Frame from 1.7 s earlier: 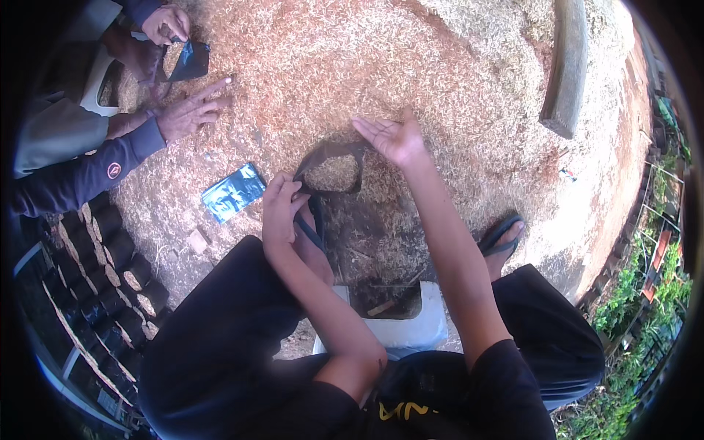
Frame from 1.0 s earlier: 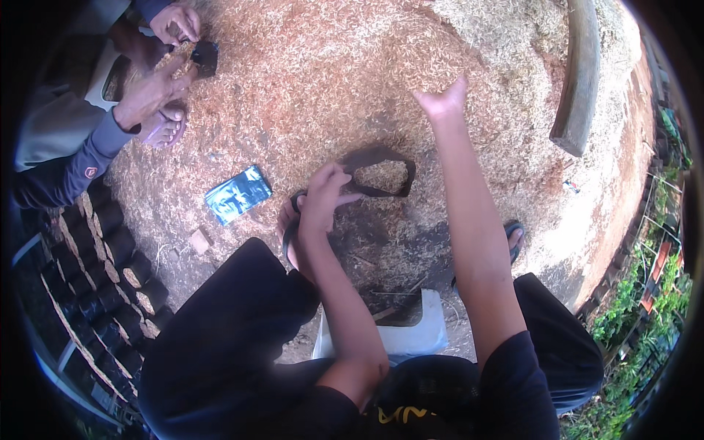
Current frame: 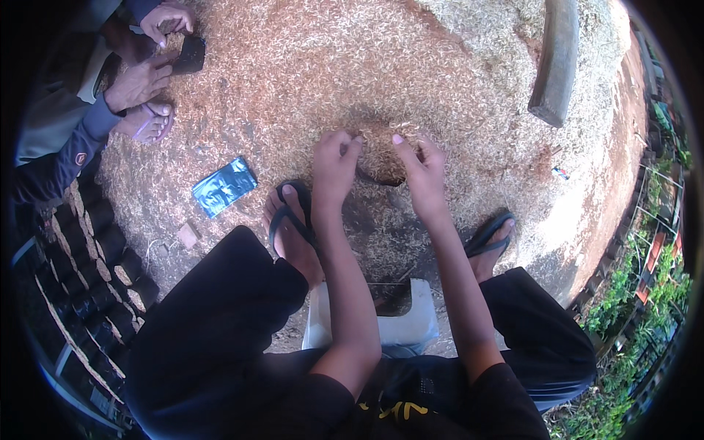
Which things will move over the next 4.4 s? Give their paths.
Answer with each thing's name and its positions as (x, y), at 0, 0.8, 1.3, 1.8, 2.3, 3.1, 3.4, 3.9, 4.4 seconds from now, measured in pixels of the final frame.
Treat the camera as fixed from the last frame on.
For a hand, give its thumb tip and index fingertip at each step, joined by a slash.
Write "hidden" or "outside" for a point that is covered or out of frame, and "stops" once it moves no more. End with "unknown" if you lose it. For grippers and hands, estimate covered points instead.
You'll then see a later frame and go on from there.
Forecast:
left hand: (358, 139)/(348, 151) (362, 134)/(357, 135) (353, 139)/(341, 143) (349, 136)/(342, 139) (360, 160)/(347, 174) (361, 181)/(362, 195) (360, 178)/(362, 192) (357, 177)/(360, 191) (347, 169)/(348, 183)
right hand: (395, 140)/(395, 137) (392, 151)/(384, 140) (378, 179)/(365, 156) (376, 170)/(360, 143) (391, 179)/(377, 165) (385, 196)/(376, 186) (386, 187)/(377, 177) (385, 184)/(370, 166) (395, 162)/(375, 138)

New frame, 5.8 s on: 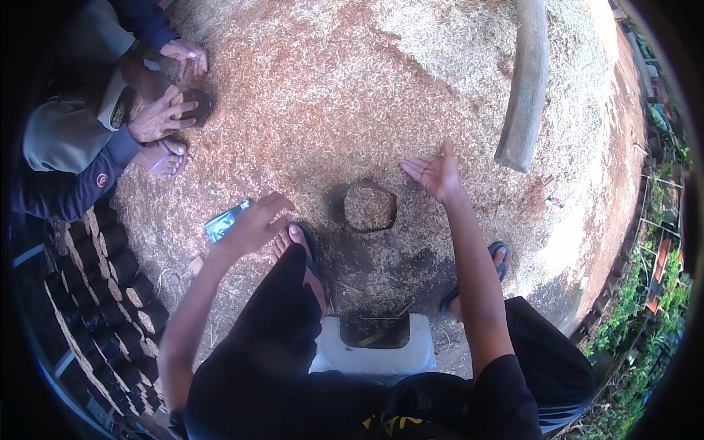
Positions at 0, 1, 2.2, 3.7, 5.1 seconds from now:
left hand: (287, 217)/(288, 208) (348, 218)/(338, 220) (348, 199)/(340, 202) (354, 215)/(342, 213) (357, 222)/(341, 233)
right hand: (447, 139)/(419, 155) (467, 145)/(442, 137) (388, 191)/(376, 184) (384, 232)/(364, 214) (400, 245)/(380, 228)

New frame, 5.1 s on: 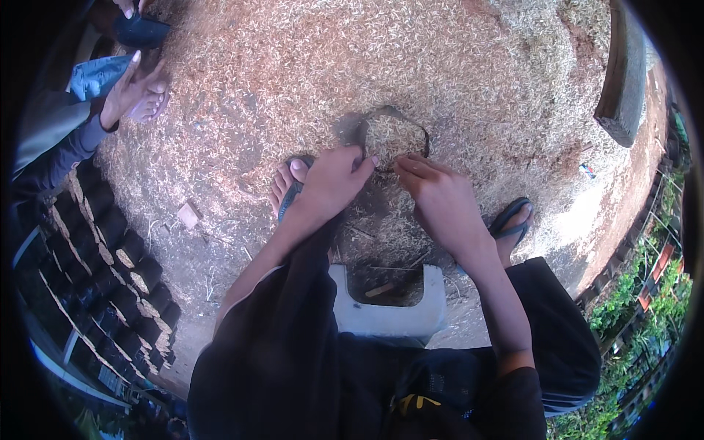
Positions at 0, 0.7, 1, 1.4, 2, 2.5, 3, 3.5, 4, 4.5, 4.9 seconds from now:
black polybag filled with soil and husk mix: (395, 139) (394, 138) (390, 137) (391, 141) (393, 141) (390, 144) (383, 146) stops
left hand: (374, 158)/(354, 170) (375, 170)/(371, 183) (366, 153)/(352, 161) (357, 143)/(349, 149) (352, 158)/(347, 166) (366, 167)/(353, 174) (354, 149)/(342, 157) (349, 145)/(342, 150) (352, 127)/(341, 130) (359, 133)/(347, 133) (370, 150)/(343, 112)
right hand: (425, 190)/(403, 168) (398, 175)/(381, 147) (402, 169)/(380, 140) (429, 153)/(414, 124) (455, 80)/(425, 101) (444, 39)/(420, 63) (478, 47)/(467, 62) (452, 110)/(428, 103) (434, 126)/(388, 115) (391, 180)/(380, 158) (413, 175)/(403, 150)

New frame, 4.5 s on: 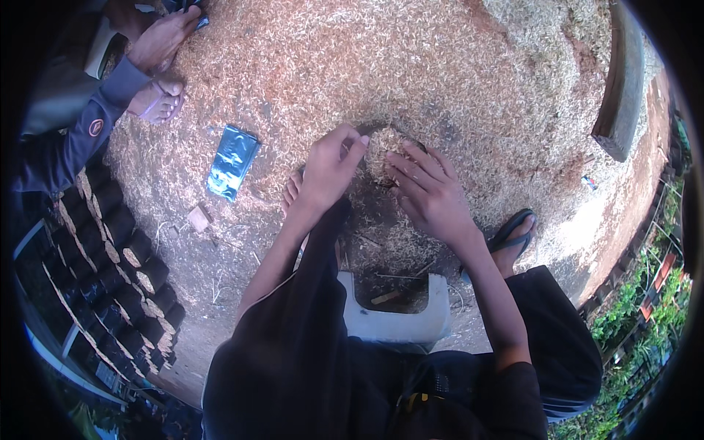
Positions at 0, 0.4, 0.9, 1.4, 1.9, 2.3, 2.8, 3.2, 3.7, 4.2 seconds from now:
left hand: (370, 144)/(359, 144) (381, 162)/(356, 124) (387, 170)/(356, 113) (383, 168)/(353, 115) (379, 184)/(357, 184) (377, 183)/(358, 183) (373, 152)/(359, 142) (372, 149)/(356, 146) (392, 144)/(380, 120) (391, 155)/(375, 114)
right hand: (400, 191)/(391, 170) (421, 186)/(412, 162) (402, 180)/(423, 124) (395, 173)/(420, 112) (403, 180)/(419, 116) (388, 158)/(413, 106) (378, 147)/(403, 116) (378, 146)/(396, 126) (403, 147)/(408, 134) (397, 148)/(410, 131)

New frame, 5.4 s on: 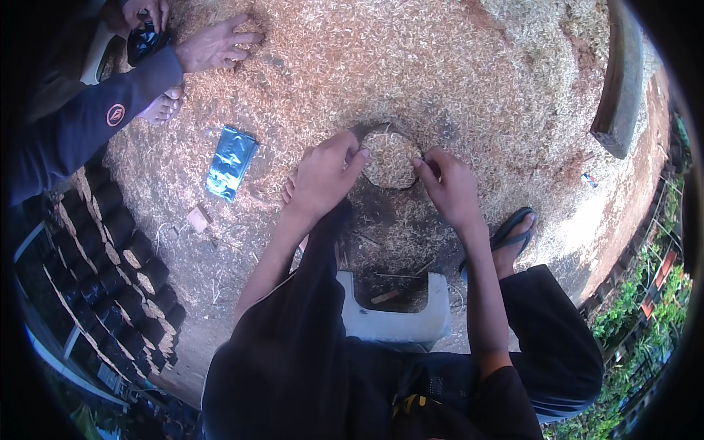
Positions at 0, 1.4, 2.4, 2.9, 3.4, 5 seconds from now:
black polybag filled with soil and husk mix: (391, 158) (391, 157) (394, 158) (363, 158) (199, 222) (105, 161)
left hand: (366, 153)/(351, 154) (365, 154)/(355, 156) (365, 151)/(358, 152) (331, 146)/(327, 147) (193, 232)/(203, 231) (111, 174)/(112, 172)
right hand: (419, 163)/(429, 165) (426, 160)/(428, 166) (429, 160)/(432, 165) (405, 150)/(408, 155) (213, 182)/(224, 178) (362, 152)/(362, 149)

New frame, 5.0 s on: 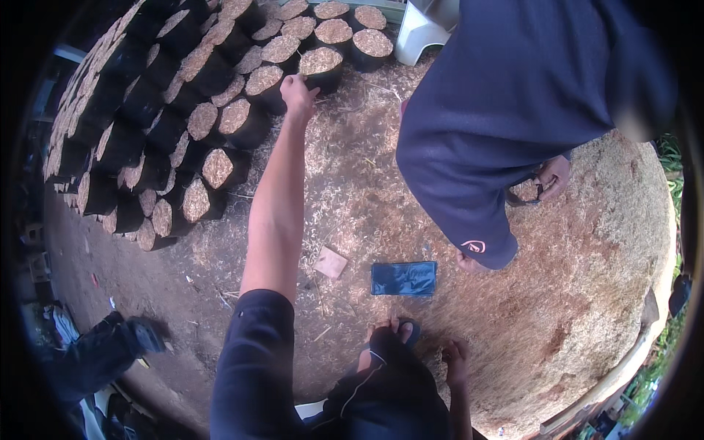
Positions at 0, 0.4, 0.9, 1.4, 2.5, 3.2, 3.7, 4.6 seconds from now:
flat shiny blue-black polybag: (403, 278) (403, 278) (403, 278) (396, 268) (383, 243) (395, 241) (432, 306) (442, 341)
left hand: (300, 75)/(302, 77) (315, 107)/(315, 119) (420, 292)/(425, 275) (414, 277)/(418, 264) (401, 246)/(398, 242) (386, 230)/(382, 224) (413, 287)/(410, 280) (432, 360)/(447, 317)
right hand: (448, 343)/(446, 340) (445, 340)/(442, 348) (458, 363)/(459, 351) (418, 376)/(421, 367) (363, 380)/(360, 376) (377, 374)/(375, 366) (440, 318)/(451, 305) (441, 329)/(448, 321)

